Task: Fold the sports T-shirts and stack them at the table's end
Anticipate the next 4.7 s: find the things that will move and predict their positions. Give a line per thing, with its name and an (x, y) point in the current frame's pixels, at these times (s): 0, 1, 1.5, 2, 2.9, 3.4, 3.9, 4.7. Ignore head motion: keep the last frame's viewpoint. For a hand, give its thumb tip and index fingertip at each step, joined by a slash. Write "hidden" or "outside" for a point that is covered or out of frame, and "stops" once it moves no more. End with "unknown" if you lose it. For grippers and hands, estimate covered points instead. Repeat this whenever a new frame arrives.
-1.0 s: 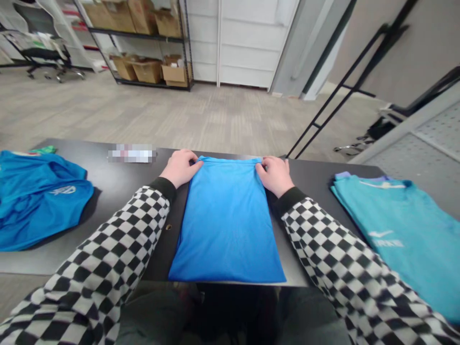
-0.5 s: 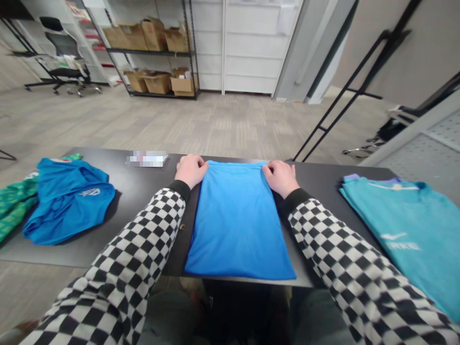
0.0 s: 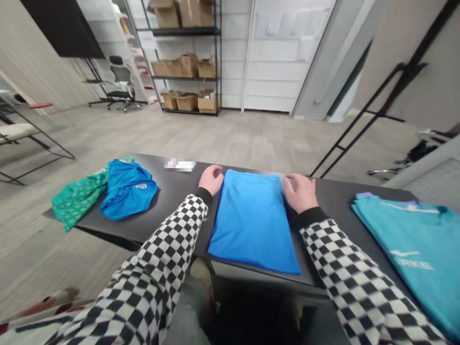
blue Yantai marathon shirt: (253, 220) (253, 220) (247, 223) (233, 230) (338, 255) (436, 203) (444, 255) outside
left hand: (221, 176)/(223, 171) (252, 281)/(252, 288) unknown
right hand: (286, 180)/(285, 179) (221, 269)/(225, 259) (214, 259)/(215, 259) (180, 253)/(189, 261) unknown

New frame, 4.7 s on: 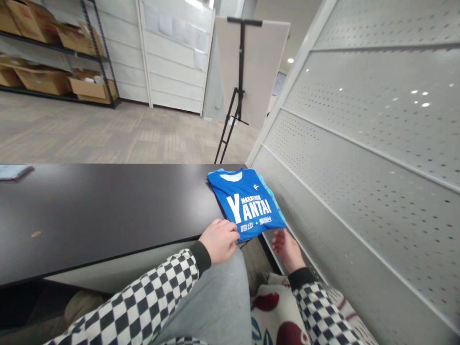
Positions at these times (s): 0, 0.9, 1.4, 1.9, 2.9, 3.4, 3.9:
left hand: (232, 238)/(235, 240) (177, 200)/(183, 199) (178, 200)/(184, 198) (179, 201)/(184, 199) (177, 205)/(184, 204) (178, 206)/(184, 205) (147, 221)/(152, 218)

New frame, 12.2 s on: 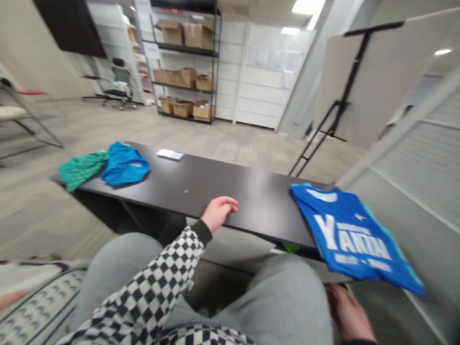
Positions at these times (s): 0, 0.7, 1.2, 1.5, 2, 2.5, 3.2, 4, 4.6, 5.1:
blue Dalian marathon T-shirt: (124, 164) (125, 161) (200, 187) (216, 191) (218, 202) (214, 193) (224, 194) (222, 205) (217, 211) (221, 213)
left hand: (234, 209)/(238, 206) (138, 174)/(132, 168) (194, 191)/(199, 182) (207, 193)/(205, 186) (204, 177)/(204, 188) (179, 177)/(176, 168) (184, 178)/(185, 178) (191, 183)/(191, 182) (192, 187)/(189, 187) (185, 195)/(190, 192)

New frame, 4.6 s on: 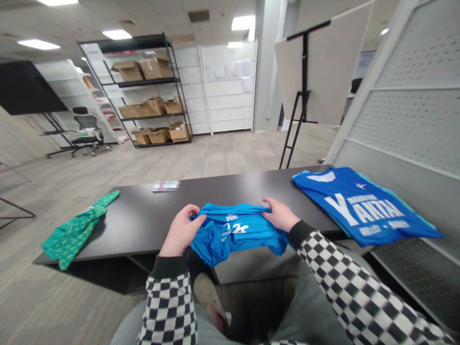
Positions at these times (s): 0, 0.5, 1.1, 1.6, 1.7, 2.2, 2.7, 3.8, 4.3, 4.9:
blue Dalian marathon T-shirt: (236, 231) (251, 240) (329, 286) (264, 249) (259, 241) (249, 215) (244, 204) (250, 200) (247, 197) (247, 197)
left hand: (203, 215)/(200, 217) (199, 227)/(202, 221) (183, 222)/(181, 214) (210, 215)/(209, 204) (214, 216)/(210, 203) (209, 196)/(210, 192) (214, 182)/(207, 183) (228, 180)/(222, 178) (238, 185)/(232, 177) (227, 187)/(222, 179)
right hand: (263, 213)/(261, 206) (288, 194)/(288, 195) (342, 190)/(330, 190) (276, 205)/(273, 194) (268, 210)/(270, 193) (264, 190)/(262, 183) (255, 180)/(259, 179) (247, 185)/(250, 177) (251, 188)/(253, 180) (249, 184)/(248, 178)

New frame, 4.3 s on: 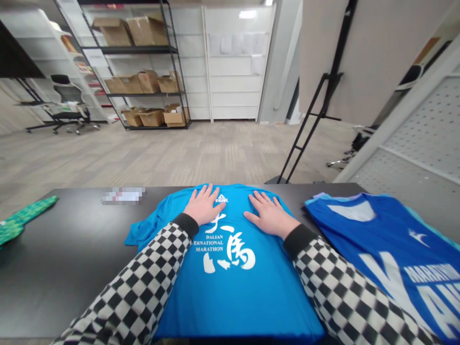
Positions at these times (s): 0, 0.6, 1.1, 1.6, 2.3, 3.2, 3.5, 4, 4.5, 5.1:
blue Dalian marathon T-shirt: (226, 261) (226, 261) (209, 259) (204, 258) (199, 259) (201, 259) stops
left hand: (225, 203)/(219, 188) (209, 205)/(205, 189) (244, 202)/(239, 189) (249, 207)/(247, 194) (249, 206)/(247, 193) (251, 206)/(247, 192) (251, 206)/(248, 191) (252, 206)/(247, 191) (251, 205)/(246, 190) (256, 209)/(256, 193)
right hand: (244, 212)/(248, 196) (239, 210)/(241, 195) (267, 209)/(275, 210) (267, 202)/(260, 201) (270, 209)/(275, 215) (265, 199)/(269, 205) (257, 203)/(254, 202) (257, 203)/(256, 196) (253, 204)/(257, 191) (265, 195)/(265, 189)

